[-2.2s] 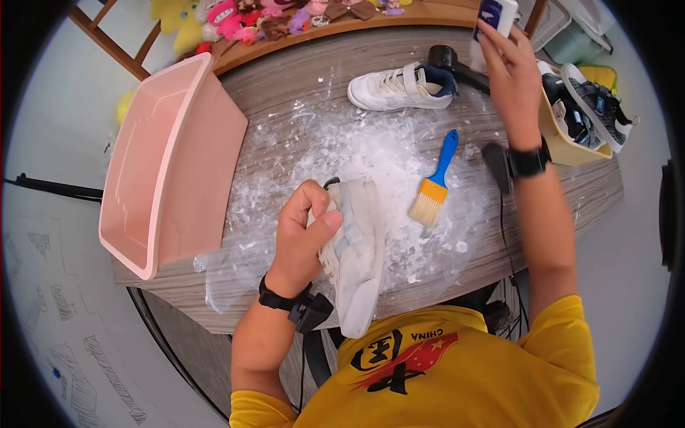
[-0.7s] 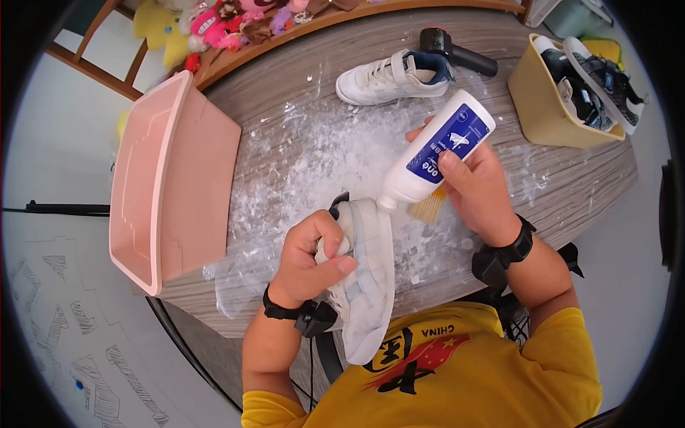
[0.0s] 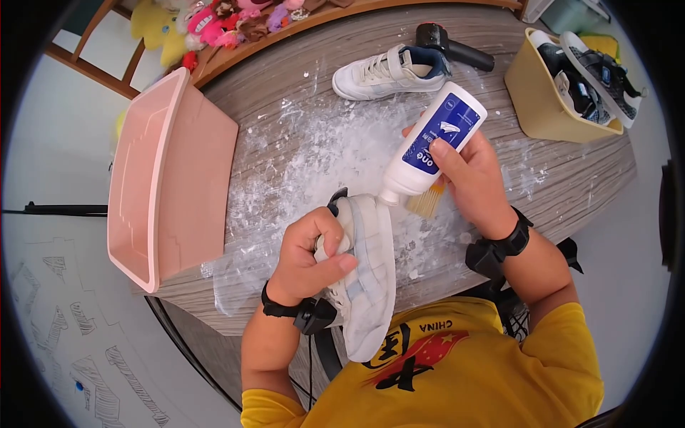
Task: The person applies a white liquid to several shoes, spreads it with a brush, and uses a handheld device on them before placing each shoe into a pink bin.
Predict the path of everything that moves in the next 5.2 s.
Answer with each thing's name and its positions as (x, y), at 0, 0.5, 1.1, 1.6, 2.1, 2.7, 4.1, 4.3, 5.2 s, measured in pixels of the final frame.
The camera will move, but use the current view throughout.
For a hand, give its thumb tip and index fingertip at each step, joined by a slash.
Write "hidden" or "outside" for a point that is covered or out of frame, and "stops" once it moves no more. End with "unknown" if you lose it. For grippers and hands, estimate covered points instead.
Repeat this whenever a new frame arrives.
white sneaker with pale blue stripes: (365, 276) (371, 268) (365, 249) (359, 237) (347, 222) (341, 195) (305, 164) (282, 167) (261, 229)
white bottle with blue label: (435, 143) (438, 160) (451, 177) (457, 191) (461, 174) (469, 160) (408, 192) (401, 207) (425, 167)
left hand: (353, 260)/(328, 252) (365, 255)/(333, 245) (347, 225)/(324, 227) (336, 216)/(314, 220) (318, 197)/(300, 202) (295, 188)/(287, 182) (269, 188)/(290, 155) (258, 192)/(271, 159) (235, 214)/(262, 186)
right hand: (430, 143)/(422, 123) (425, 178)/(420, 133) (448, 197)/(428, 147) (463, 226)/(441, 152) (474, 196)/(454, 121) (478, 185)/(472, 117) (407, 219)/(409, 180) (402, 230)/(399, 195) (426, 185)/(423, 151)

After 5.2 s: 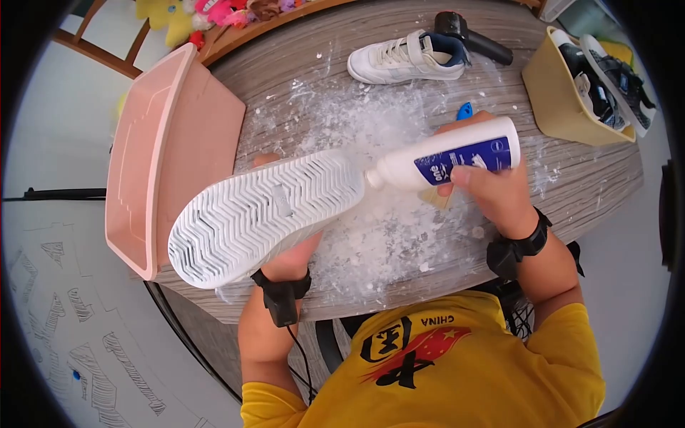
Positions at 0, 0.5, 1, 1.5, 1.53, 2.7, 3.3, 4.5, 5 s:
white sneaker with pale blue stripes: (268, 214) (303, 263) (341, 272) (347, 267) (347, 267) (311, 268) (327, 276) (362, 252) (354, 220)
white bottle with blue label: (449, 155) (437, 141) (448, 141) (449, 138) (449, 138) (423, 154) (426, 148) (457, 163) (475, 169)
left hand: (240, 197)/(270, 167) (229, 248)/(263, 228) (295, 264)/(299, 242) (305, 255)/(304, 231) (305, 256)/(304, 231) (261, 272)/(260, 236) (280, 271)/(284, 251) (318, 249)/(323, 214) (318, 234)/(309, 204)
right hand: (450, 174)/(447, 138) (460, 124)/(437, 131) (468, 126)/(445, 132) (470, 125)/(445, 130) (470, 125)/(445, 130) (441, 127)/(427, 140) (447, 120)/(437, 125) (487, 163)/(481, 81) (518, 175)/(501, 78)

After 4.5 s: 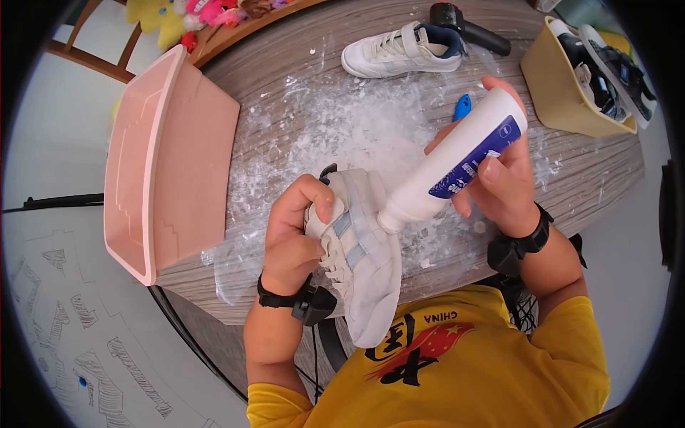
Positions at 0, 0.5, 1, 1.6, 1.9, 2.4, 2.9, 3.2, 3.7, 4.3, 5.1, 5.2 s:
white sneaker with pale blue stripes: (361, 251) (352, 219) (349, 198) (328, 147) (323, 136) (314, 126) (304, 137) (287, 149) (250, 174) (261, 231) (345, 277) (349, 273)
white bottle with blue label: (457, 158) (476, 164) (486, 152) (490, 133) (478, 134) (445, 132) (417, 153) (406, 168) (415, 158) (423, 142) (445, 137) (445, 139)
left hand: (316, 250)/(319, 214) (315, 234)/(305, 204) (312, 212)/(296, 180) (297, 173)/(273, 150) (292, 168)/(274, 148) (286, 171)/(288, 133) (261, 176)/(290, 128) (247, 182)/(282, 134) (225, 187)/(246, 148) (226, 205)/(252, 198) (301, 263)/(308, 255) (306, 259)/(310, 252)
right hand: (488, 158)/(479, 72) (520, 171)/(501, 69) (526, 170)/(536, 74) (522, 153)/(553, 80) (499, 164)/(548, 100) (459, 162)/(496, 112) (427, 179)/(445, 135) (418, 189)/(425, 152) (427, 172)/(445, 130) (450, 126)/(452, 106) (488, 112)/(452, 115) (491, 113)/(451, 114)

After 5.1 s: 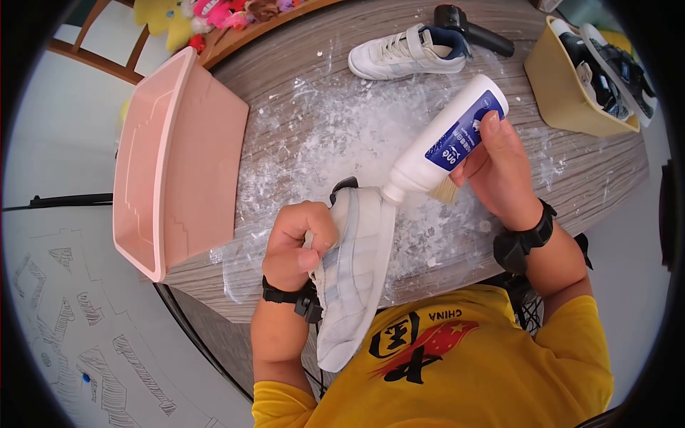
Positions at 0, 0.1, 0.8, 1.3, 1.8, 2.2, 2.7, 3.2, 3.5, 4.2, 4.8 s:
white sneaker with pale blue stripes: (353, 273) (357, 269) (365, 250) (368, 240) (355, 218) (347, 194) (325, 134) (321, 129) (314, 131) (262, 156) (250, 167)
white bottle with blue label: (449, 137) (450, 138) (452, 149) (452, 162) (465, 161) (479, 157) (463, 123) (449, 113) (435, 116) (425, 156) (414, 165)
left hand: (310, 259)/(317, 252) (315, 255)/(318, 249) (334, 233)/(330, 229) (335, 215)/(339, 223) (308, 186)/(316, 200) (284, 163)/(300, 171) (277, 161)/(292, 140) (292, 168)/(288, 137) (278, 170)/(287, 134) (232, 198)/(248, 147) (244, 199)/(255, 155)
right hand: (491, 112)/(456, 116) (493, 112)/(455, 114) (491, 122)/(457, 116) (502, 139)/(448, 113) (529, 141)/(464, 116) (553, 143)/(482, 102) (521, 140)/(491, 95) (488, 144)/(489, 97) (470, 146)/(473, 100) (450, 182)/(459, 131) (435, 195)/(451, 158)

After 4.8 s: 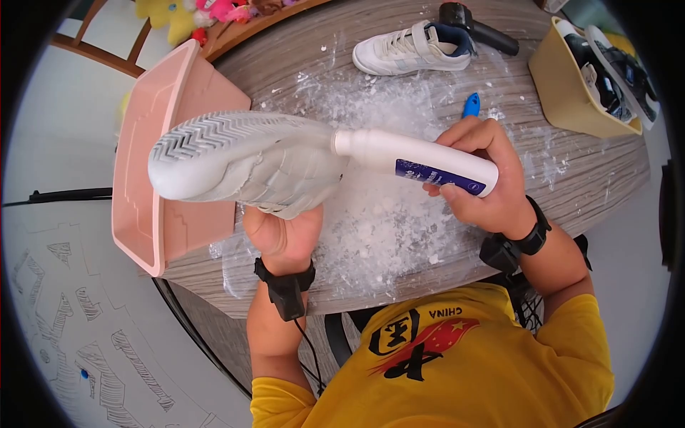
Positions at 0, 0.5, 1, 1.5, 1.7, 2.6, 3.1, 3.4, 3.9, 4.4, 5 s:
white sneaker with pale blue stripes: (252, 160) (232, 181) (318, 251) (341, 252) (353, 260) (375, 258) (371, 236) (358, 208) (347, 175) (350, 185) (361, 214)
white bottle with blue label: (420, 160) (430, 154) (427, 156) (460, 161) (467, 151) (461, 148) (481, 174) (497, 198) (516, 124) (513, 126) (517, 108)
left hand: (245, 193)/(257, 148) (219, 209)/(239, 161) (273, 220)/(293, 198) (296, 242)/(299, 223) (308, 256)/(311, 241) (350, 256)/(353, 250) (341, 233)/(344, 223) (319, 200)/(316, 188) (299, 169)/(295, 161) (303, 175)/(299, 166) (318, 201)/(318, 191)
right hand: (439, 192)/(457, 154) (448, 179)/(459, 145) (467, 156)/(453, 123) (493, 145)/(458, 104) (493, 123)/(469, 88) (496, 162)/(470, 76) (528, 195)/(476, 99) (544, 240)/(473, 119) (497, 78)/(488, 69) (493, 90)/(497, 71) (489, 54)/(496, 40)

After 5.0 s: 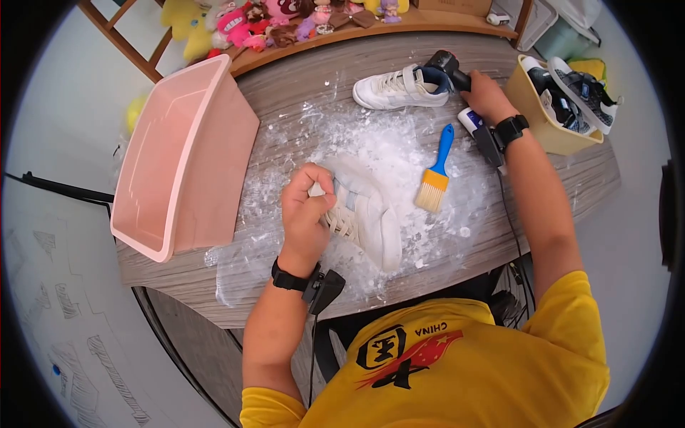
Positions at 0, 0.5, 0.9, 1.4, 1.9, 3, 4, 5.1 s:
white sneaker with pale blue stripes: (362, 212) (367, 229) (372, 235) (371, 256) (376, 246) (382, 233) (319, 229) (330, 221)
black handheld device with red cap: (451, 72) (425, 101) (416, 116) (412, 157) (421, 134) (417, 125) (405, 122) (401, 124)
left hand: (327, 200)/(327, 192) (342, 225)/(340, 218) (348, 234)/(346, 230) (345, 247)/(343, 239) (351, 245)/(349, 239) (361, 237)/(364, 233) (273, 190)/(283, 201) (298, 166)/(333, 162)
right hand: (465, 92)/(471, 79) (466, 131)/(438, 127) (446, 151)/(427, 141) (430, 188)/(419, 153) (446, 165)/(427, 133) (436, 163)/(429, 133) (424, 174)/(424, 133) (415, 184)/(399, 154)

